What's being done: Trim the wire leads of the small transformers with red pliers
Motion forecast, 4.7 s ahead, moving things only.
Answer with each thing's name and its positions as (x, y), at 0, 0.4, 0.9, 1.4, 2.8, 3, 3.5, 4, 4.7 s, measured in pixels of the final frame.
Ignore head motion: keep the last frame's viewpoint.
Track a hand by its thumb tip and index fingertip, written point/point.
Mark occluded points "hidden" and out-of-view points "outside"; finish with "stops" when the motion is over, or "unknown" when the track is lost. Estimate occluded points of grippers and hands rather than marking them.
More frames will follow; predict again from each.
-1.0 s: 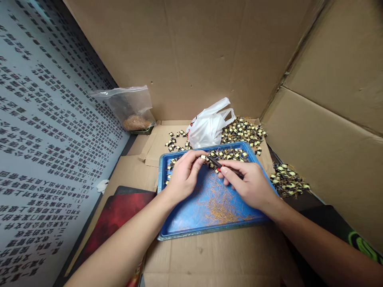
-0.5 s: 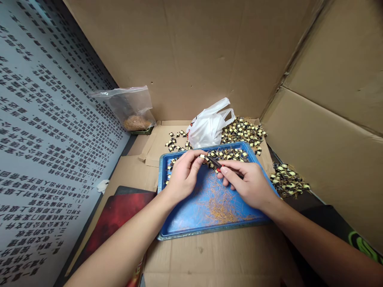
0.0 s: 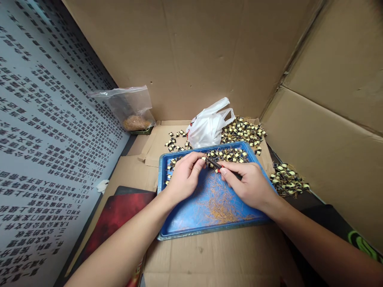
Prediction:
red-handled pliers: (220, 167) (219, 166) (219, 166) (219, 166) (219, 165) (218, 166) (219, 166) (218, 166) (233, 169)
small yellow and black transformer: (204, 159) (204, 159) (203, 157) (202, 157) (205, 158) (205, 158) (205, 158) (205, 159) (216, 168)
left hand: (205, 160)/(208, 162) (205, 158)/(208, 161) (204, 158)/(208, 157) (204, 158)/(209, 156) (205, 160)/(209, 159) (205, 161)/(208, 159) (205, 162)/(208, 159) (206, 157)/(208, 163) (216, 167)/(213, 180)

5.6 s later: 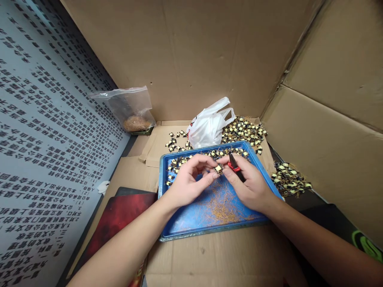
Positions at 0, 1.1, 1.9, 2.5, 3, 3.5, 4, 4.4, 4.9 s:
left hand: (219, 177)/(215, 167) (216, 174)/(209, 172) (215, 175)/(213, 166) (212, 168)/(216, 163) (214, 169)/(218, 163) (214, 168)/(218, 163) (214, 168)/(219, 165) (214, 169)/(219, 166) (211, 166)/(216, 162)
right hand: (224, 168)/(217, 164) (219, 172)/(220, 164) (218, 175)/(220, 168) (224, 171)/(220, 166) (222, 173)/(223, 173) (224, 172)/(226, 176) (222, 171)/(222, 175) (221, 172)/(221, 174) (222, 170)/(223, 177)

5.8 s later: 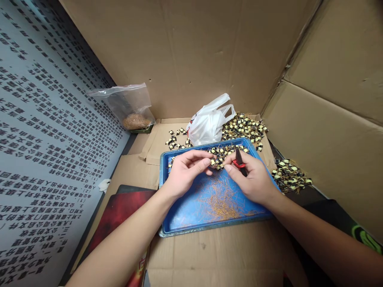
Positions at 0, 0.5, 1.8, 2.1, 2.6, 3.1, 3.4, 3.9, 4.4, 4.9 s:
left hand: (211, 162)/(212, 158) (214, 165)/(215, 160) (216, 170)/(213, 161) (216, 169)/(214, 161) (218, 170)/(216, 160) (218, 167)/(212, 164) (221, 170)/(213, 166) (215, 165)/(211, 160) (216, 166)/(221, 175) (219, 167)/(216, 177)

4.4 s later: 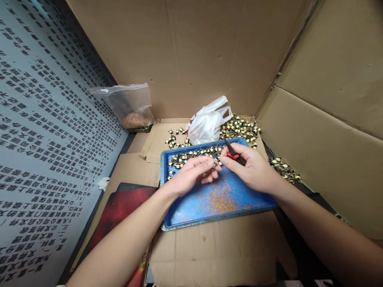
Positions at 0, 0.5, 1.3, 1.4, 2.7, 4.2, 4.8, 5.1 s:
red-handled pliers: (234, 155) (240, 160) (243, 165) (242, 165) (245, 161) (240, 165) stops
small yellow and black transformer: (216, 162) (218, 164) (216, 164) (216, 164) (217, 168) stops
left hand: (216, 162)/(220, 171) (219, 164)/(216, 173) (218, 164)/(210, 174) (219, 164)/(211, 174) (217, 168)/(212, 177) (218, 173)/(212, 179) stops
right hand: (220, 158)/(223, 164) (225, 161)/(226, 166) (226, 162)/(226, 167) (225, 163)/(225, 167) (228, 163)/(232, 169) (227, 168)/(229, 172) (228, 168)/(225, 169) (228, 167)/(225, 170)

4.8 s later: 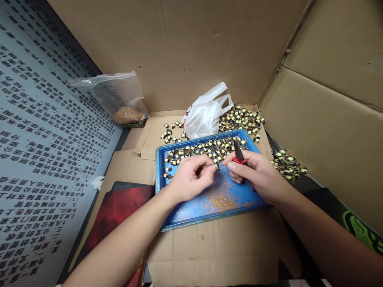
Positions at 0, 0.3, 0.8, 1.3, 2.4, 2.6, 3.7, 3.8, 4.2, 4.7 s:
right hand: (227, 164)/(224, 165) (226, 164)/(224, 166) (230, 163)/(228, 164) (228, 165)/(231, 169) (228, 166)/(231, 170) (234, 157)/(225, 165) (225, 166)/(229, 173) (223, 166)/(229, 173) (221, 167)/(223, 168) (223, 166)/(228, 171)

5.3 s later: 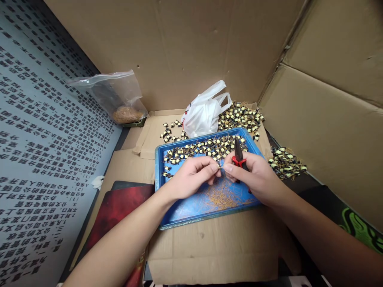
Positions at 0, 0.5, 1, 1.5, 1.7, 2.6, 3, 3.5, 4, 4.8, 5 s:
red-handled pliers: (239, 160) (238, 158) (236, 162) (233, 162) (233, 162) (236, 164) (239, 169) (230, 182) (226, 184) (236, 170) (238, 167)
small yellow and black transformer: (220, 168) (216, 166) (217, 168) (218, 169) (218, 169) (219, 170) (218, 170) (218, 177) (216, 174) (216, 169) (217, 172)
left hand: (222, 167)/(218, 179) (218, 169)/(210, 177) (218, 170)/(210, 178) (219, 167)/(212, 180) (220, 168)/(213, 180) (221, 168)/(214, 181) (220, 170)/(211, 182) (213, 182)/(203, 183) (213, 178)/(204, 182) (217, 166)/(206, 179) (219, 171)/(205, 182)
right hand: (222, 165)/(229, 173) (225, 164)/(222, 165) (220, 168)/(227, 174) (220, 169)/(227, 175) (220, 168)/(228, 177) (219, 170)/(227, 177) (223, 169)/(225, 176) (233, 180)/(224, 182) (232, 180)/(221, 182) (219, 169)/(224, 177) (222, 169)/(226, 176)

